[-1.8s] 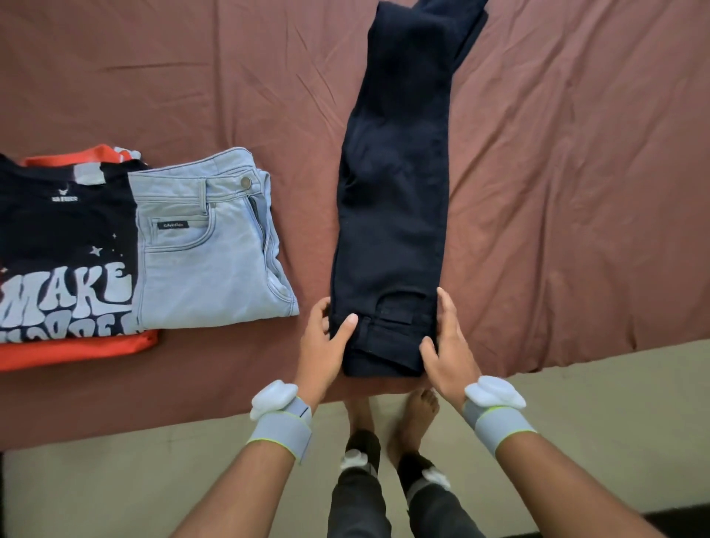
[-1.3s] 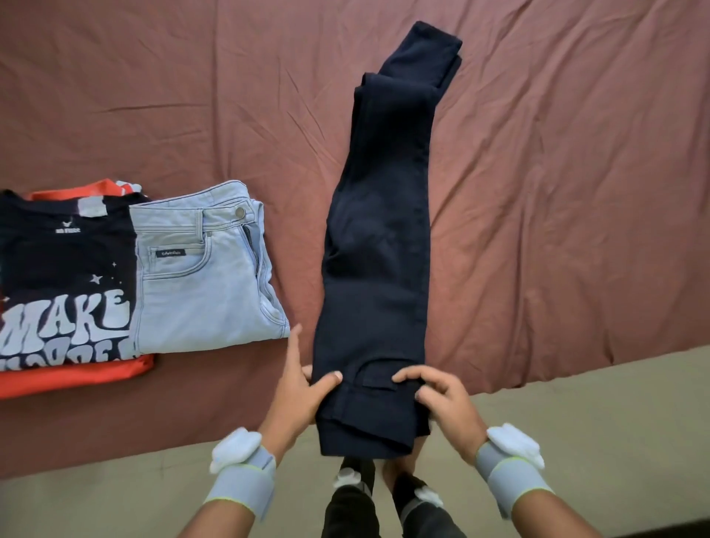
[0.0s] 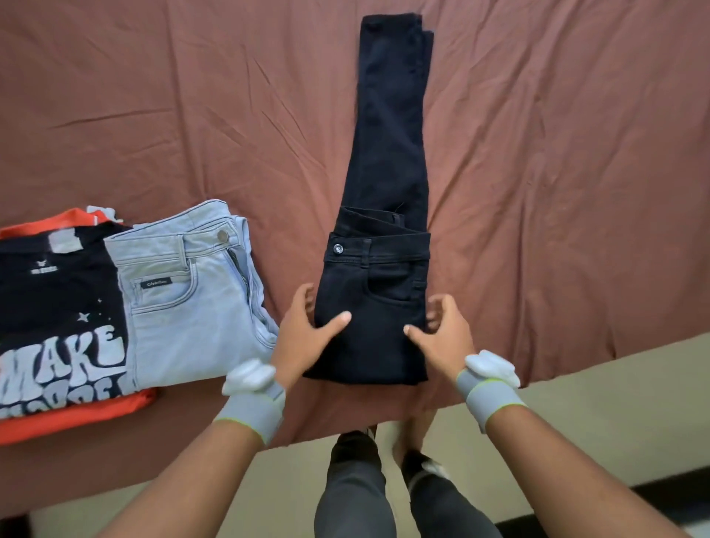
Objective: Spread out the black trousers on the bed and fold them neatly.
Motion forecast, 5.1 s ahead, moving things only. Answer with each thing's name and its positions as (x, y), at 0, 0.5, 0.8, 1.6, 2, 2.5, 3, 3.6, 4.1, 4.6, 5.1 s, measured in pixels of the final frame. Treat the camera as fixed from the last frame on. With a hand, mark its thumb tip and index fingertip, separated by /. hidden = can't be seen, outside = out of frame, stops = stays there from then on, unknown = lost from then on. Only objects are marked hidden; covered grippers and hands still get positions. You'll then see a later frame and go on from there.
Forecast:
black trousers: (379, 244) (379, 236) (383, 226) (388, 222) (387, 228) (390, 261) (391, 241) (391, 242) (392, 216) (388, 222) (389, 215)
left hand: (351, 319)/(323, 291) (365, 285)/(365, 260) (369, 242)/(374, 224) (369, 165)/(362, 190) (369, 282)/(358, 259) (368, 160)/(346, 154) (390, 103)/(399, 86) (377, 97)/(372, 102) (380, 150)/(364, 132) (384, 202)/(375, 209) (368, 193)/(370, 183)
right hand: (404, 331)/(425, 310) (394, 280)/(405, 264) (411, 250)/(420, 243) (406, 246)/(411, 229) (395, 284)/(407, 259) (406, 197)/(422, 186) (418, 114)/(421, 101) (409, 113)/(420, 105) (385, 146)/(399, 129) (383, 185)/(386, 206) (412, 187)/(410, 168)

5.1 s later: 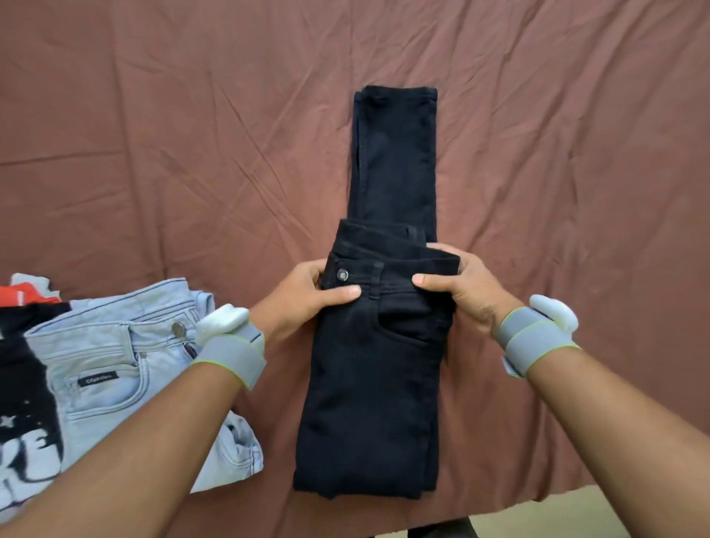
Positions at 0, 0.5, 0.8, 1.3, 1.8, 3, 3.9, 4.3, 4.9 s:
black trousers: (386, 305) (388, 236) (387, 229) (386, 234) (383, 251) (382, 260) (383, 302) (380, 296) (423, 90)
left hand: (360, 279)/(364, 262) (362, 185)/(352, 180) (340, 253)/(343, 249) (318, 363)/(333, 356) (315, 374)/(311, 381) (322, 368)/(322, 365) (365, 307)/(345, 292) (363, 284)/(367, 281) (377, 30)/(382, 30)
right hand: (415, 274)/(414, 244) (425, 199)/(436, 177) (422, 230)/(445, 220) (401, 370)/(417, 366) (429, 396)/(443, 396) (415, 335)/(413, 336) (403, 319)/(415, 304) (383, 293)/(397, 281) (461, 64)/(477, 48)

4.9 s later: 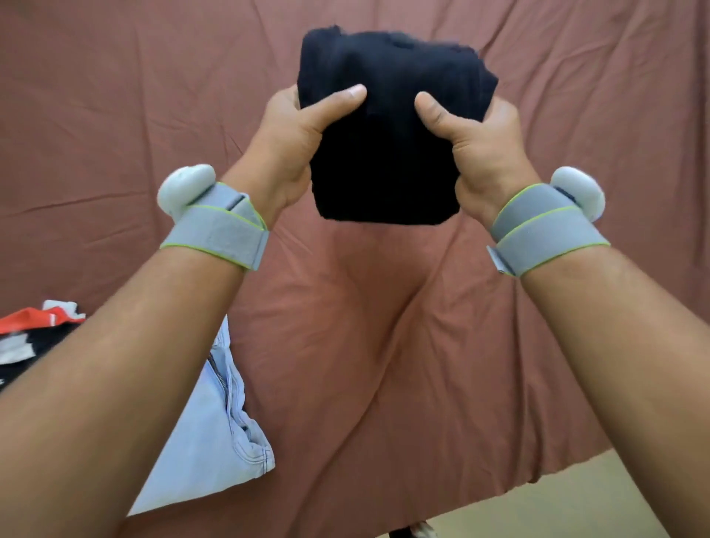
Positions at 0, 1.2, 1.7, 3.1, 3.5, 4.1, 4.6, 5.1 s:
black trousers: (390, 128) (385, 301) (399, 331) (389, 342) (384, 344) (383, 346) (380, 374) (384, 380)
left hand: (356, 91)/(359, 91) (358, 281)/(343, 267) (375, 329)/(369, 313) (357, 254)/(343, 265) (367, 268)/(367, 262) (370, 310)/(371, 299) (356, 282)/(365, 289) (354, 283)/(367, 291)
right hand: (414, 109)/(425, 100) (407, 304)/(408, 293) (424, 347)/(422, 321) (426, 405)/(417, 376) (425, 410)/(416, 381) (419, 425)/(417, 408) (434, 483)/(379, 429) (392, 282)/(422, 272)

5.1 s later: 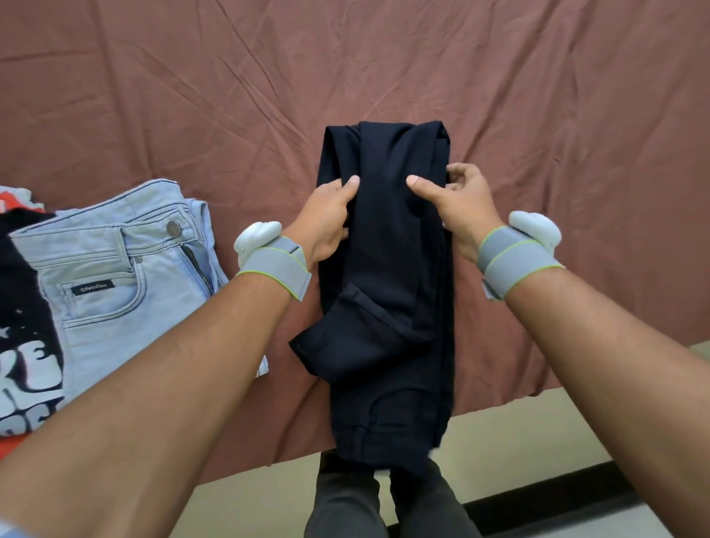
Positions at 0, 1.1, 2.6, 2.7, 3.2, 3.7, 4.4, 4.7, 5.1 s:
black trousers: (388, 288) (373, 180) (379, 190) (380, 192) (384, 168) (380, 163) (379, 178) stops
left hand: (359, 177)/(374, 187) (361, 198)/(349, 192) (347, 0)/(378, 27) (349, 7)/(373, 26) outside (359, 77)/(363, 84) (355, 250)/(345, 253) (353, 264)/(341, 242) (359, 265)/(351, 265)
right hand: (406, 170)/(440, 167) (360, 178)/(366, 186) (402, 185)/(388, 160) (395, 164)/(390, 146) (419, 6)/outside (388, 129)/(406, 109) (391, 282)/(407, 259) (392, 296)/(415, 282) (406, 278)/(418, 272)

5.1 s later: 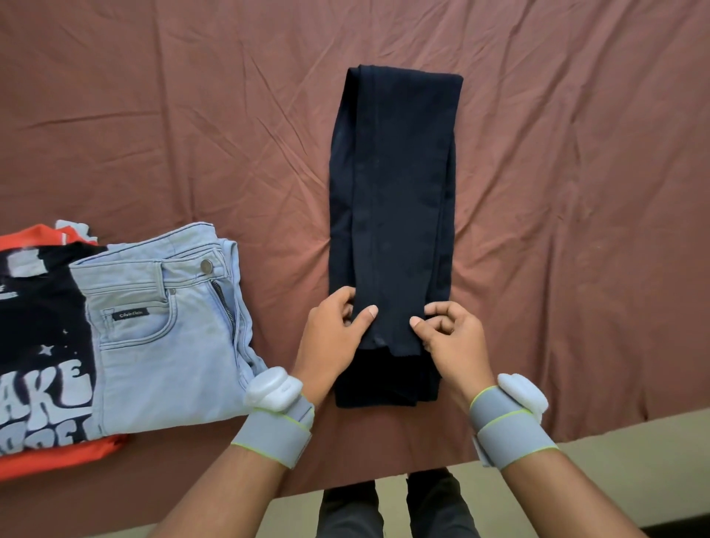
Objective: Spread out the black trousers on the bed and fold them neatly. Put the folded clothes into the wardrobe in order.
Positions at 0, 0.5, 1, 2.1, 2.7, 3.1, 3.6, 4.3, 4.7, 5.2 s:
black trousers: (393, 233) (393, 233) (403, 78) (366, 183) (155, 312) outside outside outside stops
left hand: (370, 308)/(363, 307) (366, 320)/(337, 289) (348, 67)/(367, 99) (335, 199)/(346, 200) (196, 293)/(204, 269) outside (110, 367)/(62, 315) (164, 359)/(154, 313) outside unknown
right hand: (414, 322)/(425, 317) (410, 325)/(444, 276) (464, 120)/(460, 114) (396, 205)/(398, 184) (266, 286)/(268, 246) (67, 340)/(75, 296) (152, 356)/(162, 301) (174, 352)/(166, 310) outside unknown

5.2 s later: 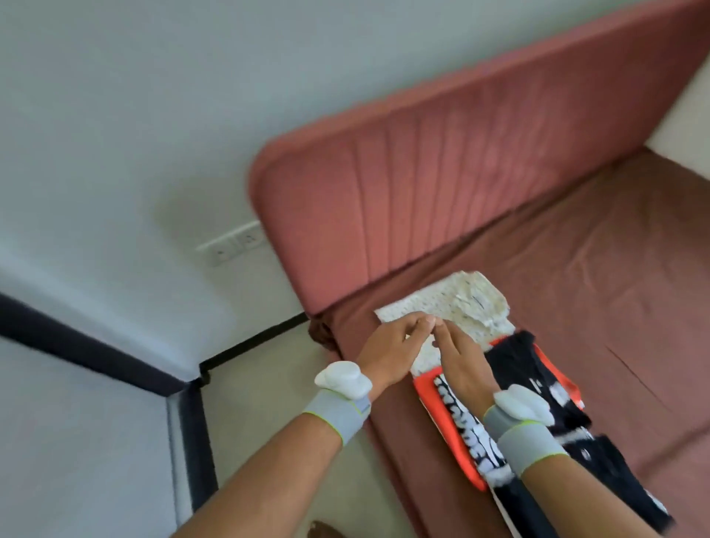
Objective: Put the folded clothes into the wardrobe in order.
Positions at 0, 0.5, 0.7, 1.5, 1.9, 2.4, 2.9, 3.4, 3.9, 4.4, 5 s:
left hand: (431, 319)/(440, 328) (63, 271)/(98, 278) outside outside outside outside outside outside unknown
right hand: (437, 323)/(420, 326) (83, 279)/(76, 288) outside outside outside outside outside outside unknown

